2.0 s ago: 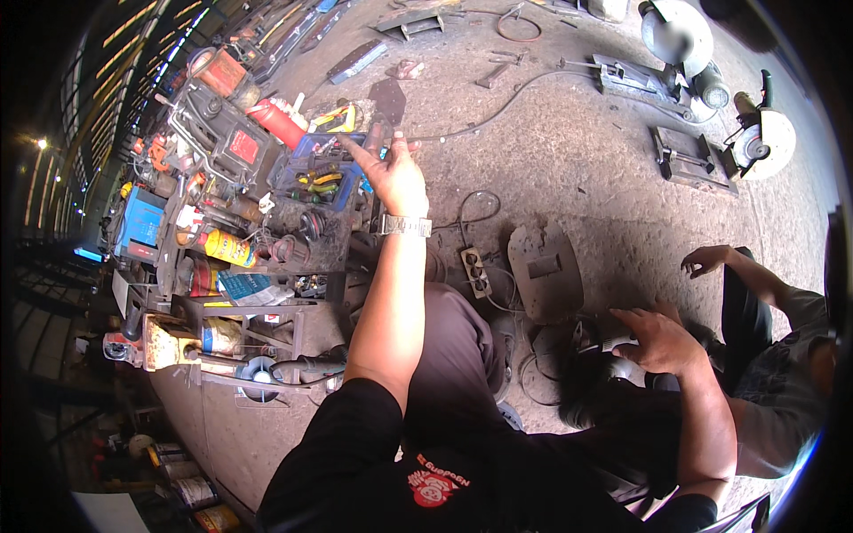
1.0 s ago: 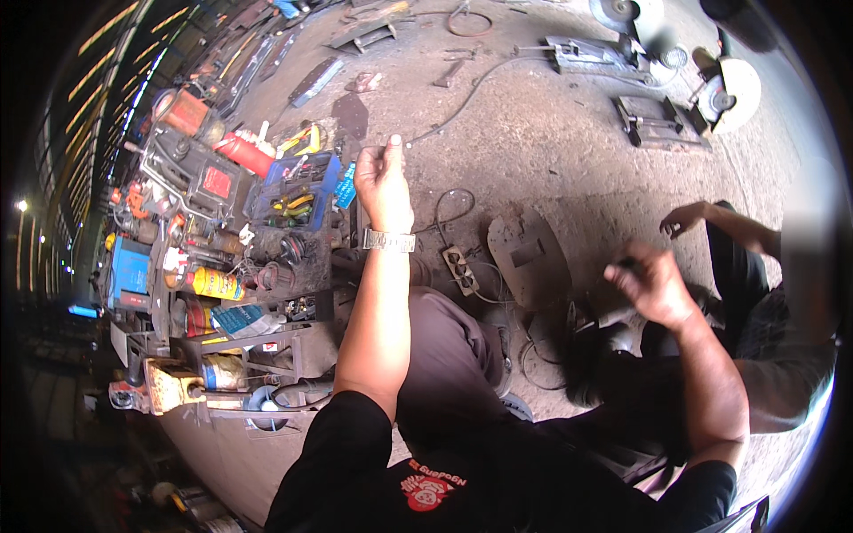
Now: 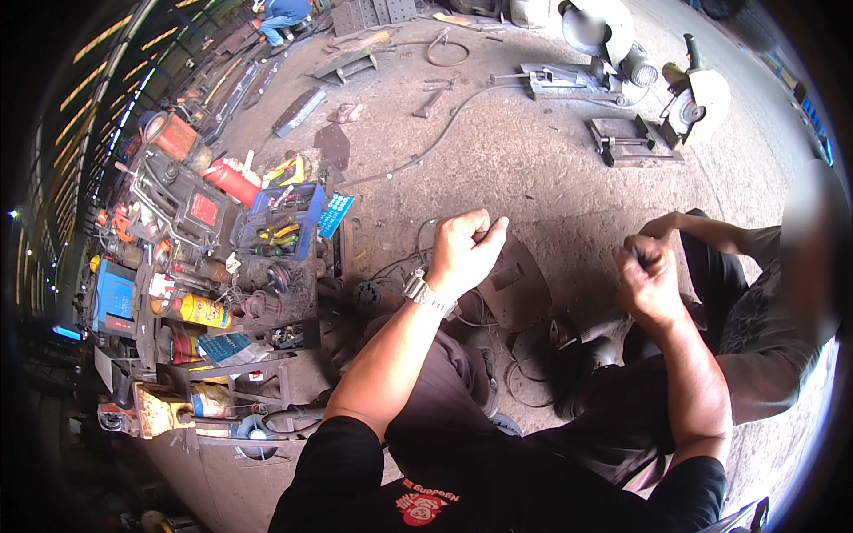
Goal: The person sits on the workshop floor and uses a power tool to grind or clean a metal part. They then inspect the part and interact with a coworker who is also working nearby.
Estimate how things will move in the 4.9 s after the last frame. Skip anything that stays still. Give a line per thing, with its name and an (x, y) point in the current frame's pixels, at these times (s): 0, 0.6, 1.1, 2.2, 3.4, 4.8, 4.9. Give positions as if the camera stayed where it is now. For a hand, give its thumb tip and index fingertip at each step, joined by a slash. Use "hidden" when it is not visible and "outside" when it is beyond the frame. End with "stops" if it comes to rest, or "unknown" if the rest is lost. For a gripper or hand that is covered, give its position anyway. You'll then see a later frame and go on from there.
left hand: (503, 221)/(475, 243) (506, 241)/(496, 215) (482, 221)/(441, 170) (451, 199)/(395, 157) (467, 223)/(447, 189) (434, 193)/(387, 157) (434, 193)/(388, 157)
right hand: (619, 256)/(635, 274) (583, 326)/(582, 292) (577, 327)/(577, 297) (576, 331)/(573, 303) (579, 332)/(578, 305) stops

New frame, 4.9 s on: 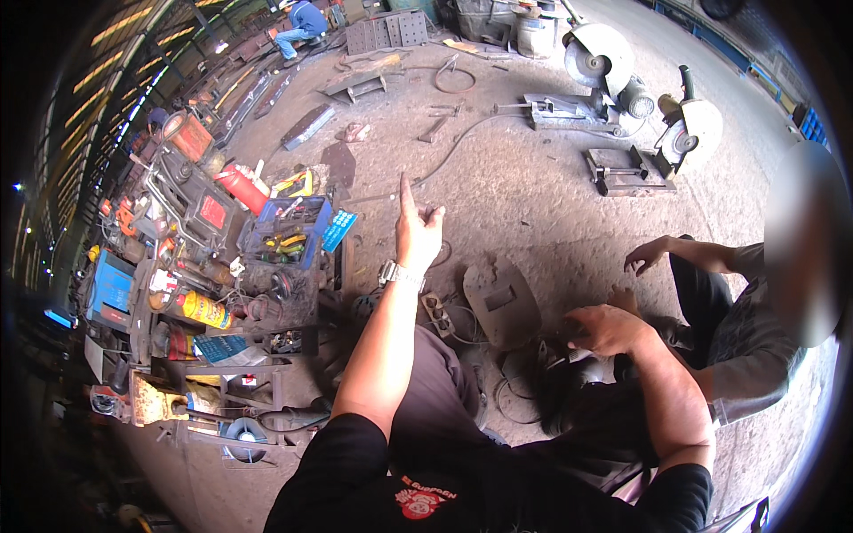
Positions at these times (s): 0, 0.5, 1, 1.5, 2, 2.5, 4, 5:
left hand: (438, 213)/(398, 177) (438, 212)/(395, 177) (503, 305)/(513, 272) (477, 238)/(454, 212) (261, 237)/(264, 237) (541, 340)/(578, 311) (525, 323)/(539, 308) (501, 202)/(498, 207)
right hand: (572, 347)/(569, 320) (572, 348)/(570, 322) (561, 344)/(561, 321) (565, 338)/(561, 306) (579, 333)/(575, 303) (547, 362)/(542, 334) (543, 363)/(535, 328) (512, 289)/(514, 302)

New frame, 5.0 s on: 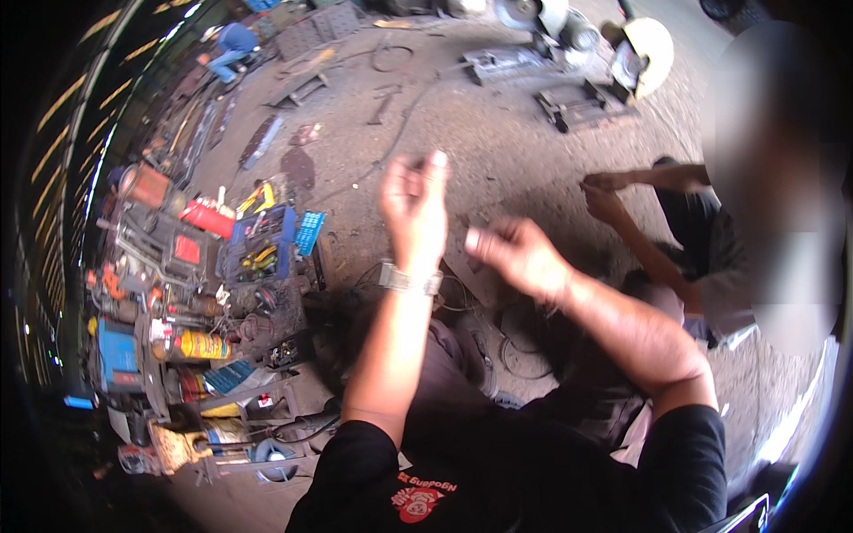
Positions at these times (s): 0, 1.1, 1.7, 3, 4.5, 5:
left hand: (436, 157)/(436, 163) (502, 280)/(513, 261) (392, 139)/(365, 131) (395, 185)/(378, 167) (502, 244)/(509, 221) (490, 227)/(493, 208)
right hand: (474, 243)/(483, 257) (517, 307)/(518, 276) (509, 290)/(501, 251) (525, 294)/(516, 263) (524, 281)/(515, 231) (507, 281)/(507, 217)

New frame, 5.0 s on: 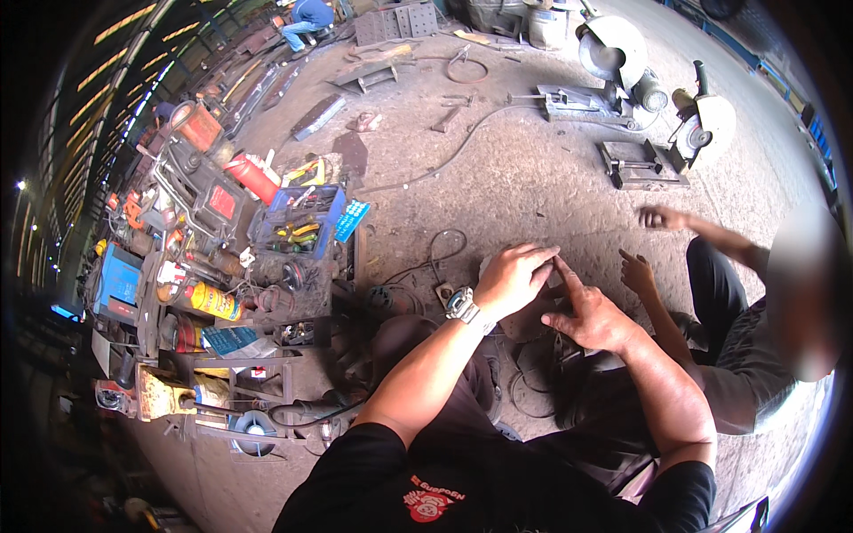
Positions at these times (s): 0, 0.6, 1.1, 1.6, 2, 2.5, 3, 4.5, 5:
left hand: (548, 266)/(554, 249) (543, 257)/(544, 261) (540, 263)/(543, 267) (540, 260)/(543, 262) (544, 260)/(547, 264) (543, 261)/(547, 265) (544, 260)/(546, 262) (500, 221)/(489, 202) (424, 203)/(435, 191)
right hand: (551, 321)/(563, 260) (567, 315)/(556, 263) (569, 317)/(555, 270) (561, 324)/(555, 263) (564, 327)/(560, 265) (564, 327)/(557, 266) (561, 327)/(557, 265) (573, 343)/(574, 309) (534, 383)/(542, 385)

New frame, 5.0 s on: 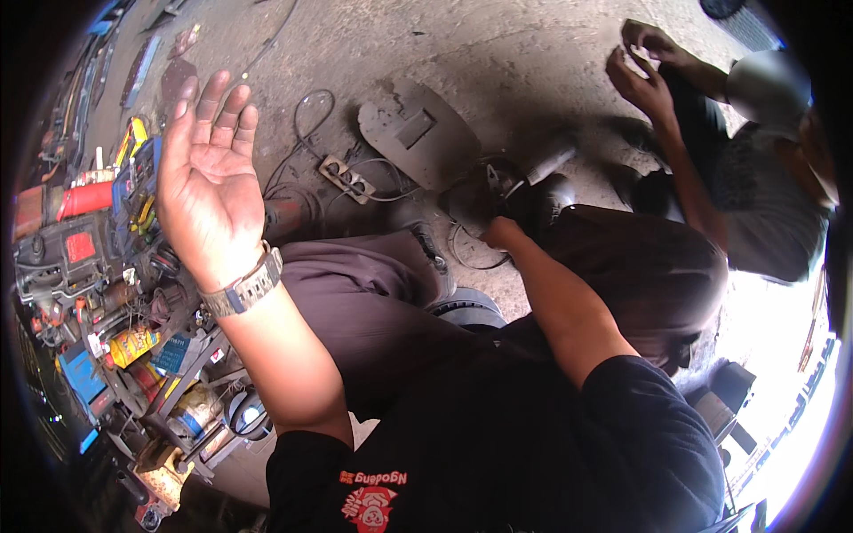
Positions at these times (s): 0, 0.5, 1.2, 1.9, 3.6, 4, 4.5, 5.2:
worn beige welding mask: (418, 132) (418, 132) (418, 132) (410, 120) (405, 65) (421, 85) (441, 68) (462, 78)
left hand: (176, 115)/(198, 80) (157, 136)/(196, 70) (162, 130)/(204, 67) (193, 117)/(220, 73) (379, 100)/(374, 65) (390, 112)/(386, 69) (388, 121)/(386, 72) (411, 113)/(411, 79)
right hand: (481, 230)/(491, 227) (456, 222)/(462, 212) (460, 216)/(463, 210) (463, 144)/(472, 145) (500, 72)/(504, 44) (501, 73)/(502, 52) (501, 74)/(514, 43) (522, 69)/(525, 51)

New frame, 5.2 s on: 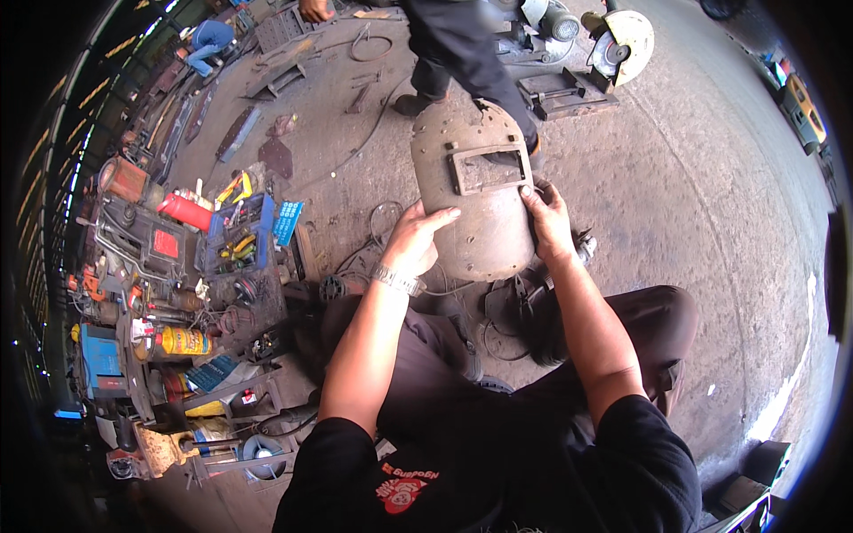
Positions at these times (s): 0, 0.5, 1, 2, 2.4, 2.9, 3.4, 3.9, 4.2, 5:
worn beige welding mask: (475, 189) (460, 198) (462, 199) (463, 202) (441, 191) (450, 196) (443, 197) (468, 193) (486, 196) (489, 207)
left hand: (455, 213)/(456, 195) (463, 219)/(466, 206) (469, 220)/(471, 207) (469, 224)/(468, 208) (446, 212)/(445, 201) (449, 211)/(447, 197) (444, 210)/(440, 195) (455, 219)/(452, 206) (468, 225)/(461, 214) (464, 213)/(468, 202)
right hand: (521, 188)/(528, 177) (521, 194)/(522, 188) (522, 196)/(520, 190) (520, 200)/(517, 195) (489, 227)/(498, 221) (476, 240)/(494, 218) (474, 239)/(488, 216) (485, 197)/(486, 186) (484, 202)/(485, 190) (490, 198)/(479, 198)

